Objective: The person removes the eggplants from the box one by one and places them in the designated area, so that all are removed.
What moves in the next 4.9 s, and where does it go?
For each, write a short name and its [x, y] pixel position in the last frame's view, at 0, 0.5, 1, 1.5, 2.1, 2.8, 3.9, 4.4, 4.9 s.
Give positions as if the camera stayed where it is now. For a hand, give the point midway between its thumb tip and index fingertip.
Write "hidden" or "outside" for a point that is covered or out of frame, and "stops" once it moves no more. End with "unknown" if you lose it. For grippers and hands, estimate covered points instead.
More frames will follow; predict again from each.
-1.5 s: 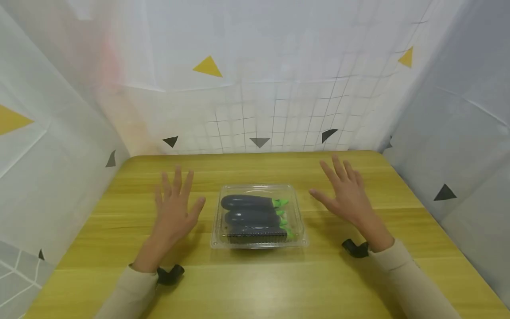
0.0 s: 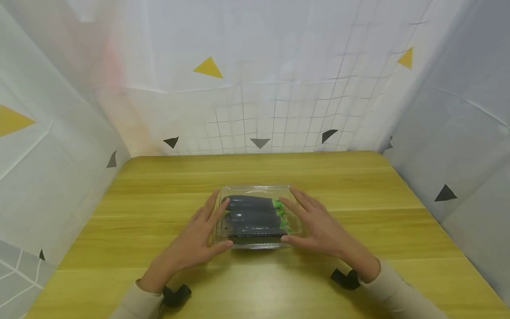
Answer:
right hand: [287, 219] [286, 229] [285, 230] [284, 228] [285, 228] [288, 229] [289, 225] [288, 226] [289, 217]

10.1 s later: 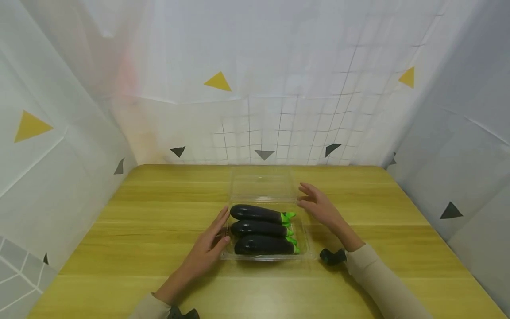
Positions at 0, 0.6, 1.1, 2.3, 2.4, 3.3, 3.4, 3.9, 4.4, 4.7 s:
dark purple eggplant with green stem: [261, 214] [261, 214] [261, 214] [261, 214] [261, 214] [261, 214] [261, 213] [261, 211] [266, 204] [268, 200]
right hand: [305, 191] [302, 188] [291, 189] [267, 203] [266, 203] [263, 211] [263, 211] [263, 208] [268, 203] [273, 198]

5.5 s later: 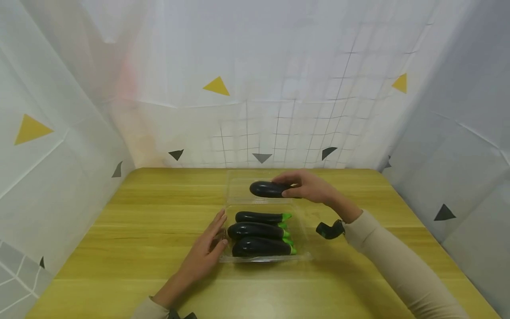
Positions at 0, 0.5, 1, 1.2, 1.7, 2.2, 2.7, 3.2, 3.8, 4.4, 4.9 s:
dark purple eggplant with green stem: [277, 190] [283, 184] [288, 178] [290, 176] [296, 175] [300, 176] [303, 177] [308, 178] [310, 183] [309, 187] [309, 188]
right hand: [283, 189] [289, 183] [294, 177] [297, 175] [302, 174] [306, 174] [310, 174] [314, 176] [317, 181] stops

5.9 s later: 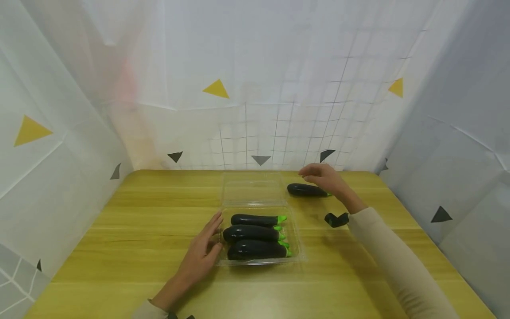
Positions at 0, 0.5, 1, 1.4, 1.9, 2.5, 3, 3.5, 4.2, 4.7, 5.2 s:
dark purple eggplant with green stem: [253, 234] [253, 234] [253, 234] [253, 234] [253, 234] [253, 234] [253, 232] [254, 232] [257, 228] [262, 225] [266, 222]
right hand: [307, 176] [297, 182] [284, 191] [276, 202] [271, 212] [265, 224] [264, 229] [262, 231] [264, 226] [267, 224] [271, 219]

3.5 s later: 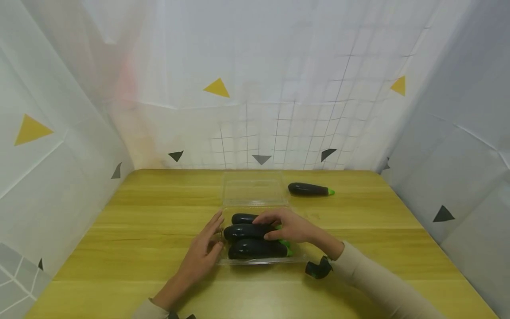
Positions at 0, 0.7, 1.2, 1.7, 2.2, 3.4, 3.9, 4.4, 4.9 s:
dark purple eggplant with green stem: [255, 232] [258, 228] [263, 225] [267, 221] [270, 218] [282, 206] [287, 203] [292, 199] [298, 196]
right hand: [263, 230] [265, 226] [268, 223] [272, 219] [276, 216] [289, 206] [294, 203] [299, 199] [306, 196]

